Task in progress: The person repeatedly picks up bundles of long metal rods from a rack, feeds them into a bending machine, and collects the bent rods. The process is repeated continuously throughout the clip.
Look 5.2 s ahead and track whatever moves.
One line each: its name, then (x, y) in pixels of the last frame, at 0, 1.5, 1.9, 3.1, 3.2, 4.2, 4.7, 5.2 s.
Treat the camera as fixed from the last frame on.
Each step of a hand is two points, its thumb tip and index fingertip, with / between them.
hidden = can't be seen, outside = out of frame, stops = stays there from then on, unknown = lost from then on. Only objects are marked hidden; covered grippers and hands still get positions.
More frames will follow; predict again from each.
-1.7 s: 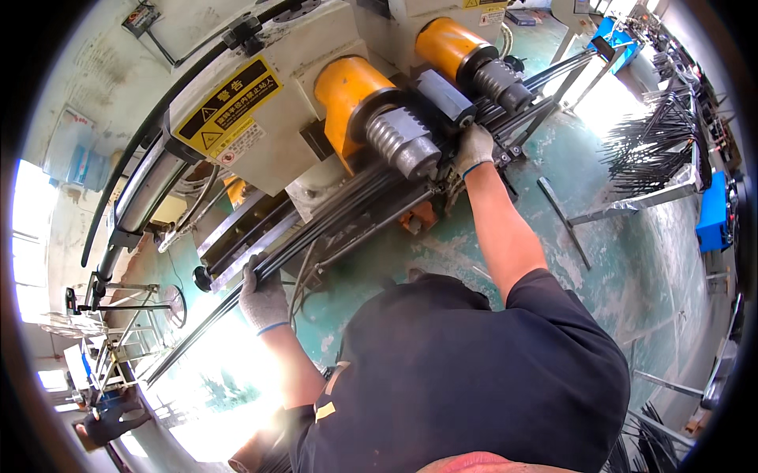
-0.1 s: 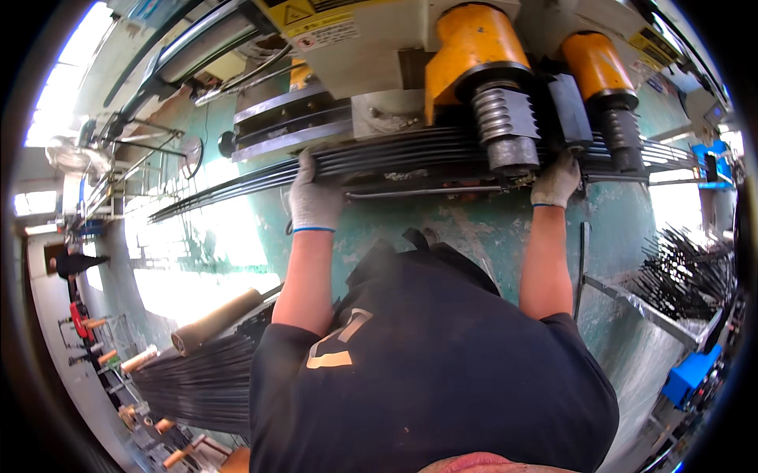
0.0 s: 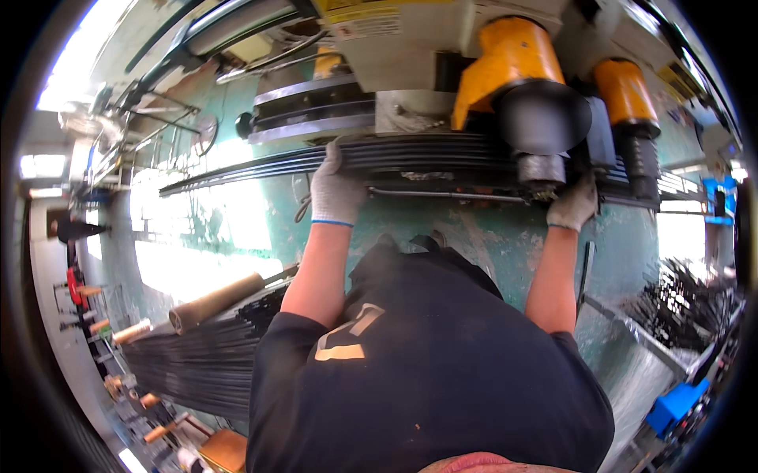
bundle of black metal rods: (521, 163) (331, 161) (403, 152) (478, 166) (478, 166) (555, 157) (569, 167) (571, 165)
left hand: (326, 144)/(354, 135) (166, 186)/(165, 179) (161, 188)/(169, 181) (347, 208)/(350, 200) (350, 210)/(352, 201) (248, 156)/(276, 131) (135, 36)/(161, 16) unknown
right hand: (573, 176)/(585, 166) (493, 231)/(487, 242) (489, 246)/(484, 255) (510, 233)/(512, 236) (509, 238)/(510, 244) (601, 171)/(592, 163) (603, 146)/(601, 139) (597, 145)/(599, 140)

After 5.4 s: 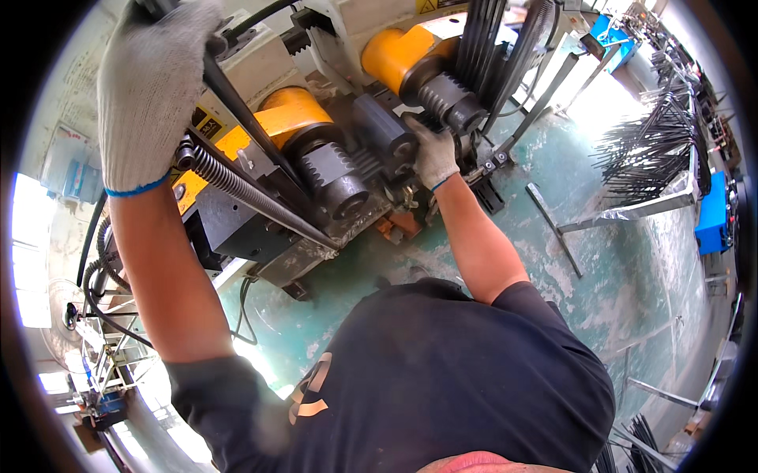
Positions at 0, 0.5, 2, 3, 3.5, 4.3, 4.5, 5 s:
bundle of black metal rods: (397, 160) (396, 159) (398, 158) (391, 168) (426, 214) outside outside hidden
left hand: (184, 32)/(185, 20) (196, 21)/(194, 27) (158, 70)/(172, 51) (161, 71)/(158, 69) (151, 346)/(127, 284) outside outside unknown
right hand: (410, 125)/(412, 119) (412, 124)/(411, 119) (411, 145)/(407, 138) (405, 143)/(404, 136) (448, 177)/(439, 163) (382, 462)/(376, 456) outside unknown

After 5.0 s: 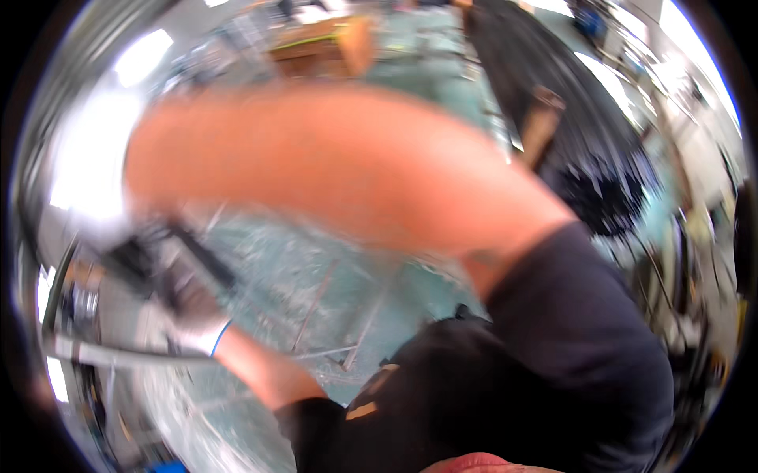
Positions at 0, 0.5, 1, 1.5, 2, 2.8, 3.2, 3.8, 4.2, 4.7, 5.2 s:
bundle of black metal rods: hidden hidden hidden hidden (590, 132) (602, 188) (652, 276) (694, 319) (695, 352) (686, 368) (681, 372)
left hand: (161, 295)/(163, 271) (377, 266)/(383, 268) (530, 171)/(529, 170) (553, 158)/(553, 155) (545, 156)/(546, 156) (598, 149)/(600, 151) (657, 166)/(658, 167) (705, 198)/(707, 204) (701, 234)/(701, 243) (707, 275)/(706, 287) (705, 252)/(704, 261)
right hand: (112, 167)/(122, 147) (555, 160)/(567, 147) (598, 153)/(612, 157) (602, 152)/(605, 155) (597, 144)/(604, 155) (614, 329)/(621, 330) (606, 459)/(612, 461) (659, 420)/(658, 418) (675, 426)/(676, 424) (666, 414)/(666, 419) (661, 419)/(659, 419)

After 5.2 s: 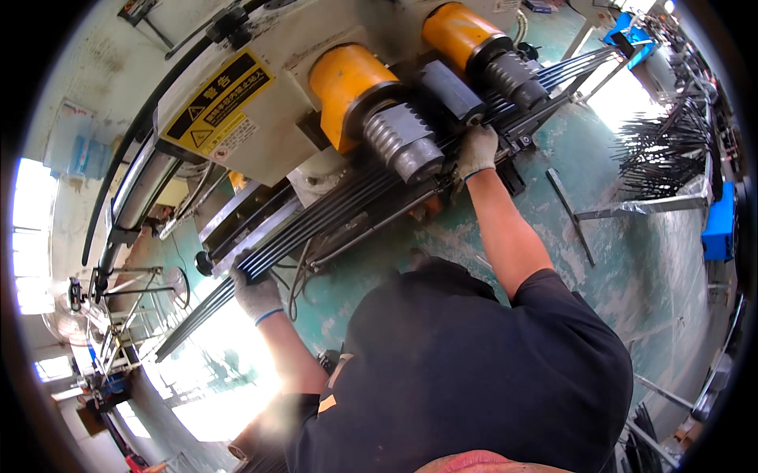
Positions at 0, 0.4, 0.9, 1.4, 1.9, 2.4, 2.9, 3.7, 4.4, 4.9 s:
bundle of black metal rods: (409, 166) (409, 170) (360, 194) (321, 217) (343, 207) (385, 191) (385, 191) (385, 191) (458, 140) (466, 137)
left hand: (229, 269)/(237, 255) (232, 272)/(241, 254) (251, 256)/(260, 243) (170, 347)/(174, 334) (160, 352)/(162, 342) (204, 356)/(211, 344) (321, 287)/(321, 281) (272, 289)/(285, 275) (128, 275)/(140, 248) (87, 105)/(93, 88)
right hand: (463, 124)/(460, 123) (483, 136)/(483, 119) (484, 157)/(495, 135) (486, 202)/(487, 203) (505, 233)/(500, 238) (478, 226)/(477, 226) (470, 195)/(470, 200) (496, 210)/(496, 209) (476, 102)/(472, 98) (466, 98)/(465, 89)

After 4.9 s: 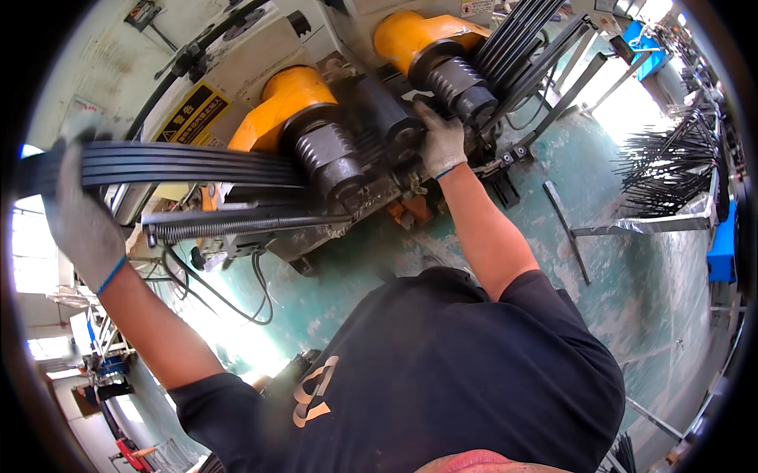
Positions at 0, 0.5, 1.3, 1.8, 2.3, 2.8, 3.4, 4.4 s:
bundle of black metal rods: (391, 151) (392, 141) (381, 143) (381, 142) (388, 149) (388, 146) (394, 144) (454, 427)
left hand: (78, 151)/(82, 134) outside outside outside (198, 8)/(171, 8) (193, 42)/(170, 32) (190, 42)/(176, 37) outside
right hand: (418, 109)/(421, 99) (420, 111)/(422, 102) (420, 114)/(418, 104) (416, 105)/(424, 94) (420, 122)/(415, 109) (421, 128)/(415, 114) (420, 132)/(415, 115) (369, 331)/(360, 324)

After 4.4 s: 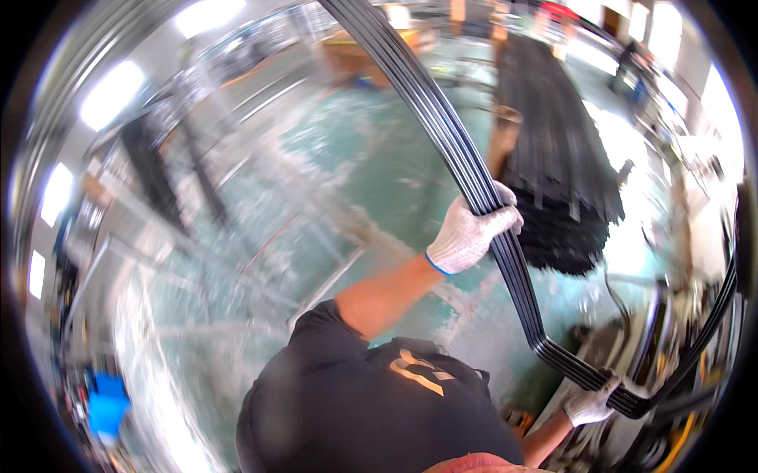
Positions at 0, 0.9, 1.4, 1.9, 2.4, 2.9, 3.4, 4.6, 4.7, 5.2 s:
bundle of black metal rods: (580, 372) (169, 122) hidden hidden hidden hidden hidden hidden hidden hidden
bundle of black metal rods: hidden hidden hidden hidden hidden (564, 148) (558, 168) (624, 354) (628, 366) (640, 401)
left hand: (515, 217)/(513, 203) (157, 184)/(161, 176) (278, 213)/(284, 216) (459, 111)/(458, 109) (512, 117)/(511, 113) (517, 153)/(519, 151) (545, 155)/(549, 164) (664, 270)/(665, 274) (673, 258)/(675, 264) (682, 273)/(680, 283)
right hand: (617, 380)/(616, 376) (187, 92)/(195, 85) (396, 152)/(404, 139) (568, 176)/(597, 179) (563, 170)/(573, 175) (568, 167)/(569, 175) (547, 238)/(556, 254) (560, 463)/(567, 459) outside outside

